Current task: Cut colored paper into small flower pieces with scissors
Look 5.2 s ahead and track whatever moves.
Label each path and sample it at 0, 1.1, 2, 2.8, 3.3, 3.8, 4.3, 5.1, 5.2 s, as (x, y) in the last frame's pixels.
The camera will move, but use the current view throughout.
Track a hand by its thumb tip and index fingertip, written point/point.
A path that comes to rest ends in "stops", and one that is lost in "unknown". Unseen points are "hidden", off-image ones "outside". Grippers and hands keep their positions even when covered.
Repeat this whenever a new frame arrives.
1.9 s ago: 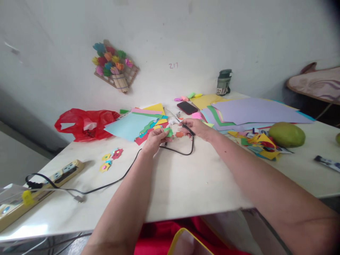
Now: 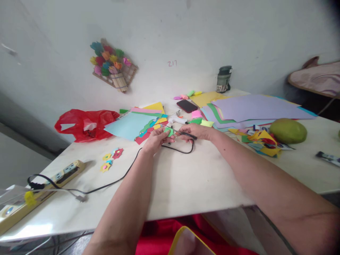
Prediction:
black-handled scissors: (181, 132) (180, 133) (179, 132) (180, 132) (179, 132) (179, 132) (178, 132) (180, 121) (178, 123)
right hand: (178, 140)/(179, 139) (177, 139)/(179, 138) (177, 139)/(177, 137) (177, 138)/(177, 137) (176, 139)/(178, 137) (175, 138)/(177, 137) (174, 139)/(177, 137) (174, 133)/(177, 125) (174, 134)/(176, 126)

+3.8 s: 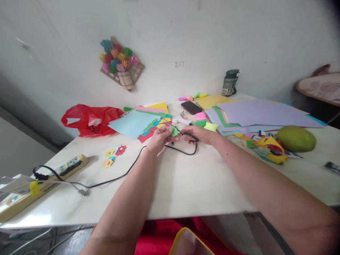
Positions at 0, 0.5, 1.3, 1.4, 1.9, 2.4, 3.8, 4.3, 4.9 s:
black-handled scissors: (183, 133) (183, 133) (185, 122) (183, 123) (184, 123) (187, 121) (187, 121) (187, 120) (184, 124)
left hand: (175, 130)/(172, 132) (174, 130)/(173, 132) (178, 133)/(173, 133) (179, 134)/(174, 133) (180, 135)/(174, 134) (177, 132)/(173, 131) stops
right hand: (179, 138)/(181, 138) (178, 140)/(181, 138) (179, 133)/(181, 126) (179, 134)/(180, 127) (182, 132)/(181, 124) (181, 131)/(184, 124) (178, 129)/(182, 122) (178, 127)/(182, 121) (177, 132)/(180, 126)

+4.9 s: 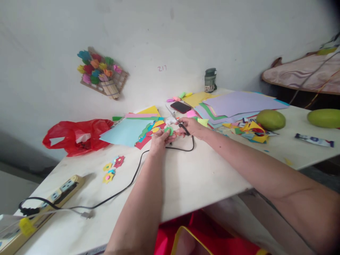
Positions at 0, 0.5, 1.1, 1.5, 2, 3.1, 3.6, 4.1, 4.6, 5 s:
black-handled scissors: (179, 123) (182, 130) (182, 132) stops
right hand: (174, 132)/(175, 126) (178, 137)/(182, 136) (180, 140)/(181, 137) (180, 140)/(181, 138) stops

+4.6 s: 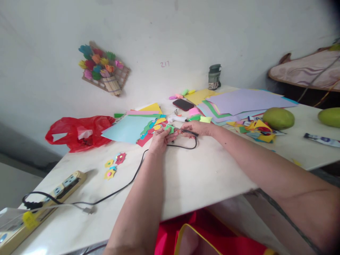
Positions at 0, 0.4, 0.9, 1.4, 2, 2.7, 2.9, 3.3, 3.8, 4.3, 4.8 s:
black-handled scissors: (183, 130) (183, 130) (183, 130) (183, 130) (183, 130) (183, 131) (183, 131) (182, 130) (182, 130) (182, 128) (182, 120)
left hand: (171, 128)/(171, 129) (171, 129)/(171, 130) (172, 128)/(171, 129) (171, 129)/(171, 130) (173, 129)/(170, 132) (173, 129)/(170, 133) (173, 129)/(170, 133) (173, 130)/(171, 132) (174, 129)/(171, 133) (175, 130)/(171, 132) (178, 131)/(173, 134)
right hand: (180, 137)/(181, 135) (181, 136)/(181, 135) (180, 136)/(180, 134) (180, 136)/(179, 134) (180, 135)/(179, 134) (180, 136)/(179, 135) (179, 136)/(178, 135) (178, 136)/(179, 136) (178, 137)/(179, 136) (179, 136)/(180, 132) (177, 130)/(179, 123)

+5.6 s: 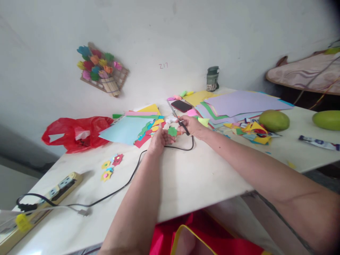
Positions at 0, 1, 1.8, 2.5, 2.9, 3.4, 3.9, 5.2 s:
black-handled scissors: (180, 121) (181, 127) (182, 130) (180, 132) stops
small green paper piece: (173, 131) (168, 128) stops
left hand: (163, 123)/(169, 133) (169, 128)/(166, 131) (168, 129)/(163, 133) stops
right hand: (177, 131)/(176, 123) (178, 135)/(179, 132) (179, 136)/(181, 136) (178, 137)/(179, 137) stops

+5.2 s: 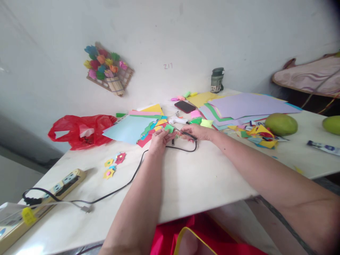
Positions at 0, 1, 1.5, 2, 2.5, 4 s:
black-handled scissors: (183, 132) (183, 133) (183, 133) (183, 133) (183, 132) (183, 124)
left hand: (171, 129)/(166, 133) (172, 130)/(171, 132) (173, 131)/(171, 132) (173, 131)/(173, 131) (173, 131)/(172, 132) (177, 133)/(174, 135)
right hand: (180, 139)/(181, 137) (180, 139)/(181, 138) (179, 136)/(180, 137) (180, 140)/(180, 137) (180, 140)/(181, 137) (179, 134)/(179, 127)

